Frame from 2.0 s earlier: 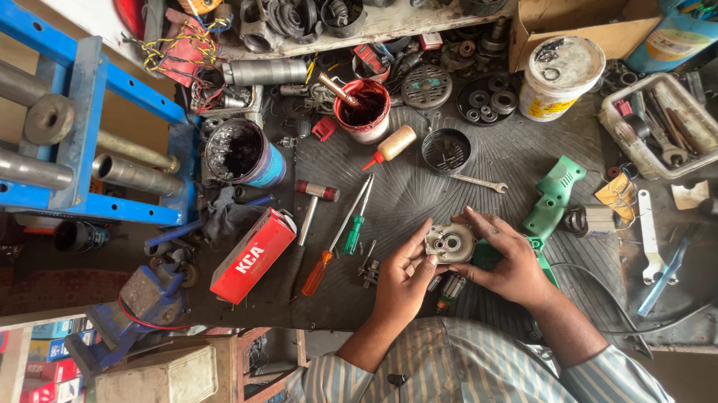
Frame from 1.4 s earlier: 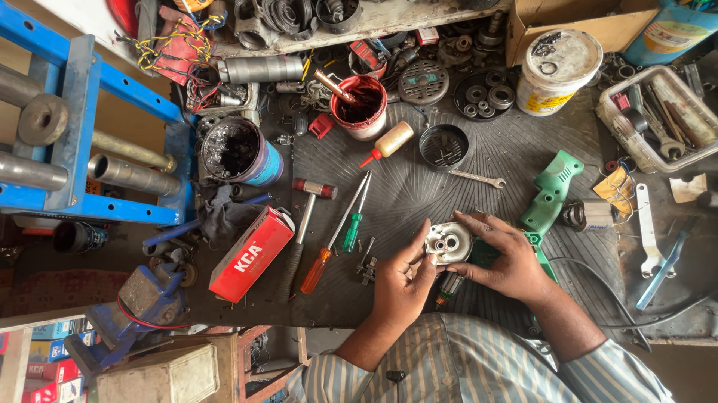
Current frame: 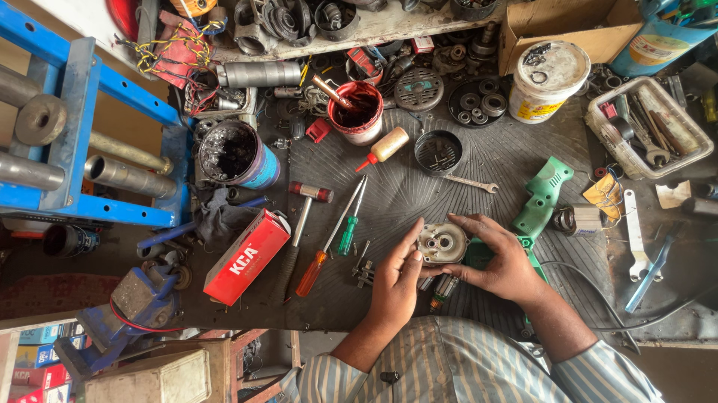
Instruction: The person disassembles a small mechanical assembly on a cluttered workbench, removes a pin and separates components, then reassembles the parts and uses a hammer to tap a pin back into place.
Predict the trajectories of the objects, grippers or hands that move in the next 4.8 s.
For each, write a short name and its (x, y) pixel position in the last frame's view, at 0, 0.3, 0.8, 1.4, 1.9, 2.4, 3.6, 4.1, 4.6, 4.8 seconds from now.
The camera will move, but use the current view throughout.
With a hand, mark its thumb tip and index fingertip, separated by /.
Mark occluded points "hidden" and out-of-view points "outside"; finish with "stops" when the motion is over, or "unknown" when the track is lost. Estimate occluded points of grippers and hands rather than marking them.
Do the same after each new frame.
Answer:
round metal gear housing plate: (442, 243) (440, 245) (450, 239) (383, 231) (392, 241) stops
small bearing puller with T-handle: (363, 271) (363, 271) (363, 271) (364, 280) (364, 288) (376, 296) (408, 304) (424, 295) stops
left hand: (417, 250)/(422, 220) (413, 249)/(420, 222) (414, 247)/(427, 234) (398, 251)/(398, 237) (363, 305)/(363, 270) (355, 305)/(364, 291) (335, 306)/(353, 254) (347, 296)/(368, 242) (338, 287)/(373, 241) (345, 282)/(385, 240)
right hand: (446, 276)/(450, 215) (447, 274)/(448, 223) (463, 230)/(466, 246) (474, 226)/(466, 206) (459, 242)/(446, 233) (387, 312)/(389, 289) (405, 316)/(406, 289) (427, 309)/(424, 286) (430, 303)/(426, 277) (430, 300)/(426, 278)

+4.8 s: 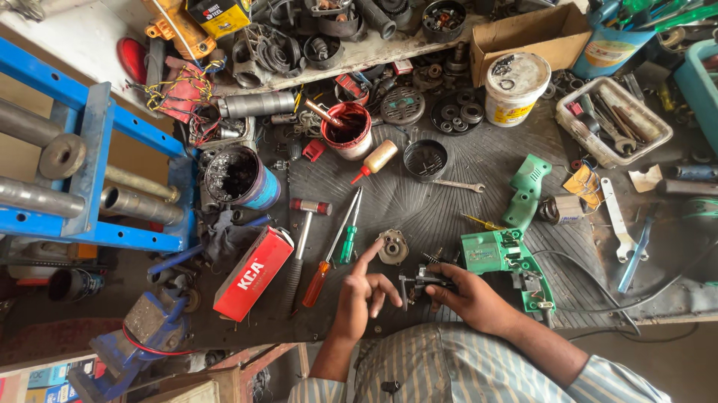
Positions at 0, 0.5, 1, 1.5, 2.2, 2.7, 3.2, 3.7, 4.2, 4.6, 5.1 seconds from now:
small bearing puller with T-handle: (423, 282) (420, 278) (411, 290) (379, 271) (379, 273) (378, 279) (389, 277) (391, 287) (388, 288) (386, 300) (387, 296)
motor armature with black fan: (433, 260) (433, 260) (433, 260) (420, 277) (415, 273) (411, 279) (412, 283) (412, 291) (413, 295) (410, 303) (413, 297)
left hand: (347, 274)/(381, 237) (364, 270)/(381, 239) (404, 282)/(411, 268) (381, 272)/(380, 260) (375, 271)/(372, 257) (380, 274)/(372, 260) (388, 273)/(376, 243) (366, 286)/(349, 268) (321, 312)/(331, 336) (330, 324)/(333, 336) (359, 314)/(344, 321)
right hand: (429, 292)/(424, 273) (429, 285)/(423, 270) (423, 305)/(420, 271) (442, 280)/(414, 254) (403, 294)/(395, 251) (400, 295)/(388, 253) (393, 297)/(390, 269) (396, 304)/(394, 275) (399, 309)/(393, 277) (397, 317)/(390, 296) (399, 311)/(391, 288)

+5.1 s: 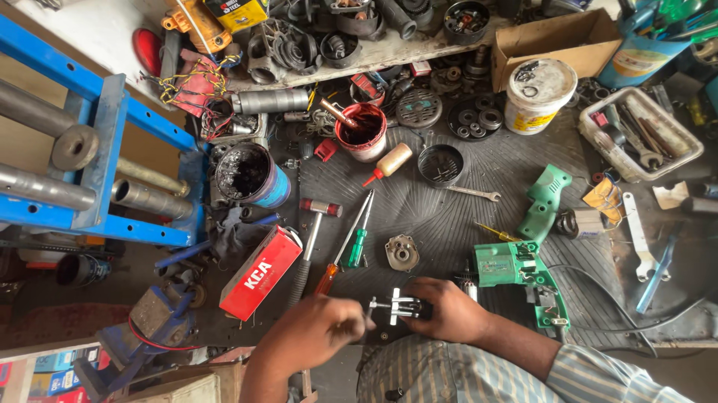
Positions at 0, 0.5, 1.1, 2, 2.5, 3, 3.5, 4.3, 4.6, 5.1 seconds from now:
small bearing puller with T-handle: (398, 307) (397, 308) (392, 317) (393, 320) (393, 321) (398, 312) (403, 301) (403, 304) (404, 302) (398, 315)
left hand: (370, 327)/(354, 331) (372, 321)/(338, 313) (376, 361)/(372, 295) (379, 386)/(346, 359) (375, 371)/(338, 346) (379, 344)/(364, 297) (388, 303)/(379, 294) (387, 308)/(382, 295) (382, 293)/(369, 261) (385, 309)/(377, 298)

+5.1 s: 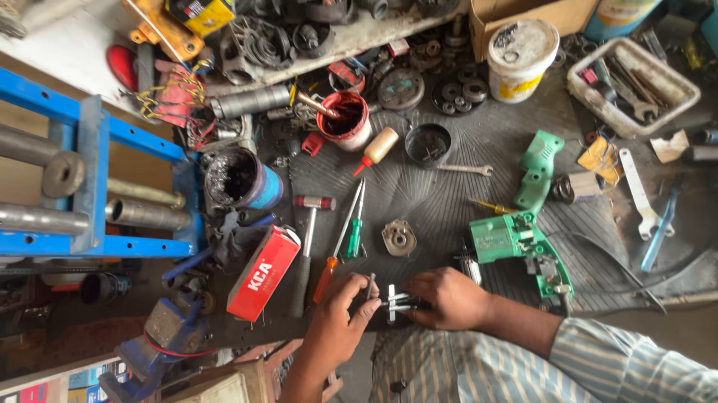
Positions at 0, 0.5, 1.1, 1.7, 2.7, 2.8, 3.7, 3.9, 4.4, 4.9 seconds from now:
small bearing puller with T-handle: (394, 302) (378, 278) (345, 280) (331, 275) (428, 265) (431, 266) (417, 253) (424, 270) (396, 279) (406, 301)
motor armature with black fan: (422, 303) (406, 287) (369, 293) hidden (444, 268) (448, 269) (453, 266) (454, 266) (431, 299) (445, 304)
left hand: (379, 299)/(370, 288) (367, 300)/(354, 282) (320, 282)/(317, 252) (355, 266)/(368, 258) (448, 276)/(414, 262) (445, 273)/(414, 263) (415, 263)/(410, 259) (448, 283)/(443, 269) (372, 259)/(403, 274) (436, 323)/(414, 284)
right hand: (410, 314)/(403, 287) (391, 296)/(395, 268) (345, 299)/(368, 293) (346, 316)/(343, 283) (445, 283)/(458, 266) (449, 279)/(462, 264) (440, 252)/(458, 256) (488, 262)/(461, 262) (427, 326)/(435, 270) (445, 326)/(437, 266)

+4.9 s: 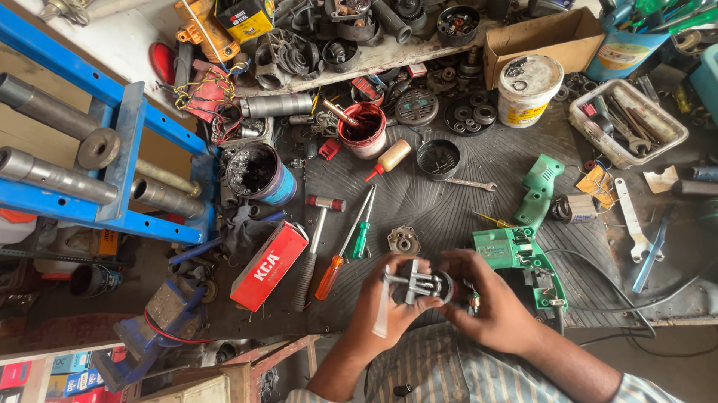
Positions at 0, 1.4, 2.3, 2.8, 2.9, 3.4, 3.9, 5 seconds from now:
small bearing puller with T-handle: (414, 282) hidden hidden hidden hidden hidden (441, 233) hidden
left hand: (441, 303)/(423, 268) (464, 186)/(442, 201) (497, 276)/(467, 273) (444, 226)/(450, 175) (468, 220)/(446, 185) (456, 308)/(462, 295) (460, 273)/(439, 173) (462, 283)/(452, 180)
right hand: (447, 312)/(444, 256) (406, 234)/(413, 212) (416, 288)/(410, 249) (423, 252)/(423, 226) (423, 247)/(425, 229) (415, 311)/(401, 281) (420, 262)/(416, 218) (413, 260)/(396, 222)

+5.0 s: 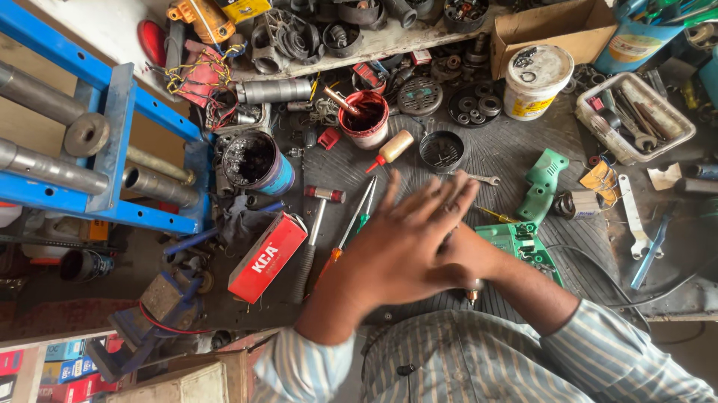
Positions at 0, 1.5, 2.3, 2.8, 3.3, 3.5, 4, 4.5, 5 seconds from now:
small bearing puller with T-handle: hidden (417, 261) (417, 263) (415, 266) (412, 259) (407, 259) (387, 260) (395, 250) (421, 241)
motor armature with black fan: hidden (487, 218) (484, 221) (481, 220) (480, 219) (480, 224) (448, 221) (456, 223) hidden
left hand: (476, 289)/(465, 180) (413, 271)/(401, 263) (409, 268)/(407, 251) (415, 295)/(405, 265) (415, 291)/(409, 282) (380, 269)/(374, 254) (371, 271)/(369, 261) (369, 292)/(379, 275) (419, 316)/(416, 277)
right hand: (419, 259)/(402, 219) (430, 253)/(432, 244) (423, 264)/(428, 252) (426, 255)/(426, 249) (424, 256)/(425, 246) (420, 254)/(418, 244) (395, 255)/(395, 249) (398, 256)/(401, 241) (415, 250)/(417, 234)

